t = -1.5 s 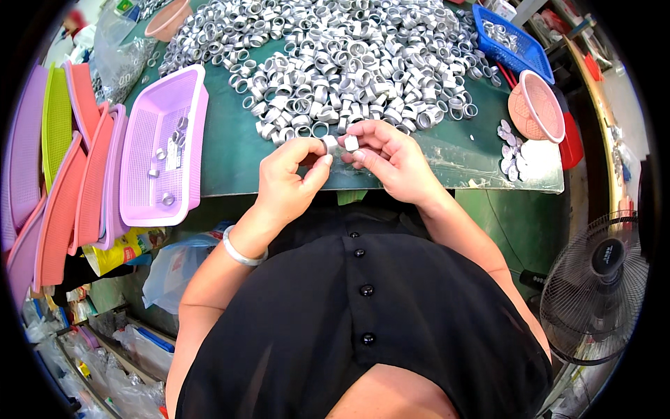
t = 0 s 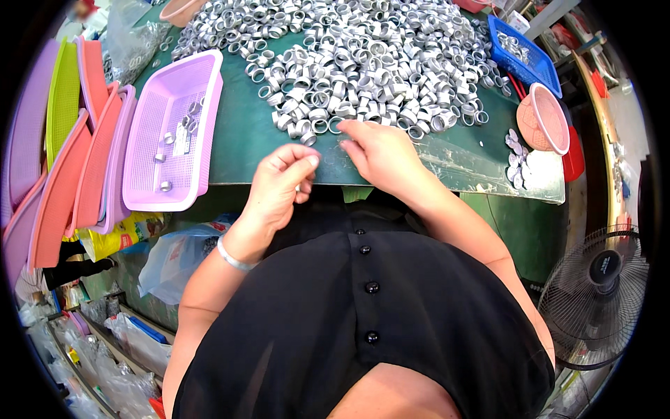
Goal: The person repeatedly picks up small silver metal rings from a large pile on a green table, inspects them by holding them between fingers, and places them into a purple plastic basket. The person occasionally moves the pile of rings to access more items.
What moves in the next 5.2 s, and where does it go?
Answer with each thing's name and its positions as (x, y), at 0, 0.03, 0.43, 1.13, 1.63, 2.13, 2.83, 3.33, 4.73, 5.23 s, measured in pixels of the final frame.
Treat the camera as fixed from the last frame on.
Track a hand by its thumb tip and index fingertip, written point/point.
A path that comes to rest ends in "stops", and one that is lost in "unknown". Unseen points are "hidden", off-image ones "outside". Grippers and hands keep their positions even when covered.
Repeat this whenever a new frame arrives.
silver metal ring: (298, 188) (298, 187) (300, 183) (302, 175) (313, 180) (312, 180) hidden hidden hidden hidden
silver metal ring: (309, 138) (309, 138) (310, 139) (319, 150) (330, 152) (328, 152) hidden hidden hidden hidden
silver metal ring: (336, 125) (335, 124) (346, 153) (339, 149) (345, 149) (365, 137) hidden hidden hidden hidden
silver metal ring: hidden hidden hidden hidden hidden hidden hidden hidden (288, 138) (312, 147)
left hand: (312, 157)/(316, 159) (311, 154)/(312, 154) (310, 148)/(302, 138) (318, 145)/(320, 145) (323, 143)/(339, 144) (312, 139)/(342, 143) (193, 129)/(188, 119) (284, 141)/(285, 116) (274, 129)/(298, 128) (297, 133)/(316, 140)
right hand: (345, 147)/(347, 134) (343, 148)/(348, 137) (345, 164)/(353, 150) (345, 164)/(340, 141) (351, 160)/(346, 140) (382, 132)/(361, 131) (330, 133)/(326, 123) (326, 130)/(317, 121) (329, 139)/(324, 128) (332, 153)/(326, 136)

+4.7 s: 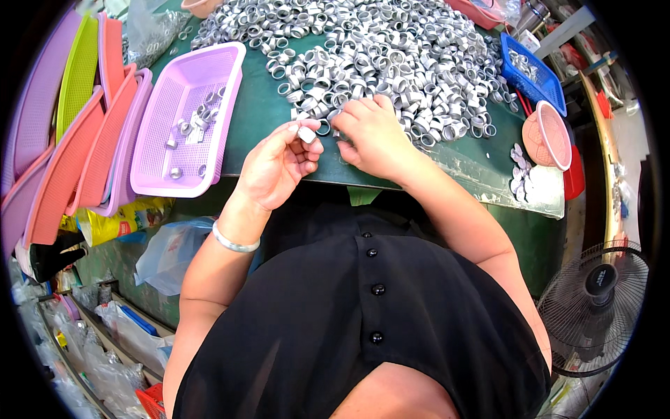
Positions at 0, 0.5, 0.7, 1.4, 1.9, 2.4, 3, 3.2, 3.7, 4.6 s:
silver metal ring: (307, 134) (331, 144) (333, 146) (322, 171) (315, 161) (308, 151) (319, 156) (326, 170) (336, 185) hidden
silver metal ring: hidden (344, 143) (347, 143) (333, 173) hidden hidden hidden hidden hidden hidden
silver metal ring: (322, 127) (322, 127) (322, 127) (322, 127) (325, 128) (338, 128) (348, 137) (346, 136) (333, 165) hidden
silver metal ring: hidden hidden hidden (336, 117) (336, 117) (362, 124) (363, 138) (367, 136) (345, 165) hidden
left hand: (293, 124)/(317, 126) (317, 129)/(335, 138) (317, 127)/(338, 141) (313, 133)/(335, 147) (332, 140)/(322, 135) (334, 146)/(329, 134) (347, 148)/(349, 132) (326, 123)/(349, 142) (325, 144)/(348, 152) (312, 129)/(312, 135)
right hand: (344, 139)/(340, 128) (350, 152)/(345, 135) (355, 148)/(347, 131) (352, 146)/(343, 127) (347, 122)/(340, 114) (363, 140)/(364, 119) (365, 152)/(358, 128) (379, 135)/(360, 137) (354, 167)/(352, 144) (361, 136)/(364, 131)

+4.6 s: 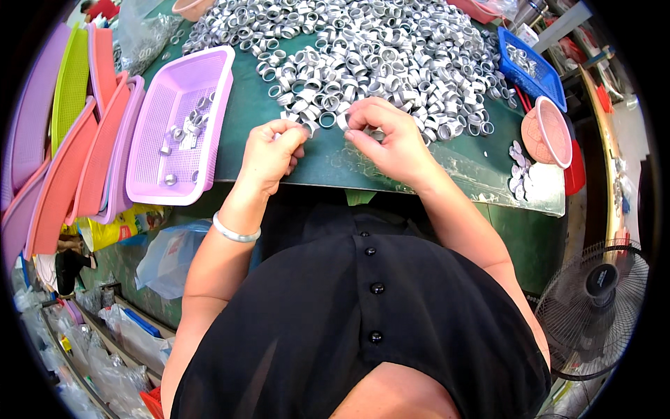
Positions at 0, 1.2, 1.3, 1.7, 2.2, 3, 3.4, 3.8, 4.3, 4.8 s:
silver metal ring: (308, 129) (344, 149) (341, 145) (335, 148) (336, 161) hidden hidden hidden hidden hidden
silver metal ring: (342, 122) (354, 143) (361, 138) (372, 135) (349, 156) hidden hidden hidden hidden hidden
silver metal ring: hidden hidden hidden hidden hidden hidden hidden (309, 109) (335, 130) (328, 127)
left hand: (303, 132)/(303, 138) (331, 133)/(343, 153) (326, 132)/(345, 151) (319, 136)/(349, 152) (325, 137)/(354, 144) (183, 139)/(178, 121) (296, 116)/(287, 105) (308, 113)/(305, 112) (333, 145)/(332, 108) (306, 115)/(333, 133)
right hand: (352, 138)/(355, 132) (356, 158)/(356, 141) (362, 153)/(362, 124) (390, 131)/(366, 134) (354, 163)/(346, 142) (353, 142)/(357, 127) (352, 143)/(352, 126) (356, 141)/(354, 117) (353, 147)/(349, 122) (377, 126)/(354, 135)

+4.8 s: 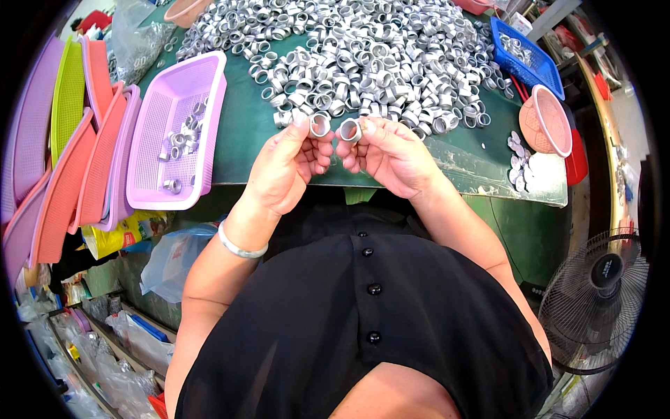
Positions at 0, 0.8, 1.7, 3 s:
silver metal ring: (319, 126) hidden (301, 152) (323, 176)
silver metal ring: hidden (322, 118) (334, 129) (308, 165)
silver metal ring: hidden hidden (347, 131) (316, 156)
left hand: (297, 115)/(326, 132) (327, 134)/(318, 126) (333, 144)/(325, 112) (309, 131)/(325, 146)
right hand: (369, 122)/(346, 133) (340, 114)/(339, 107) (350, 150)/(355, 141) (335, 144)/(332, 127)

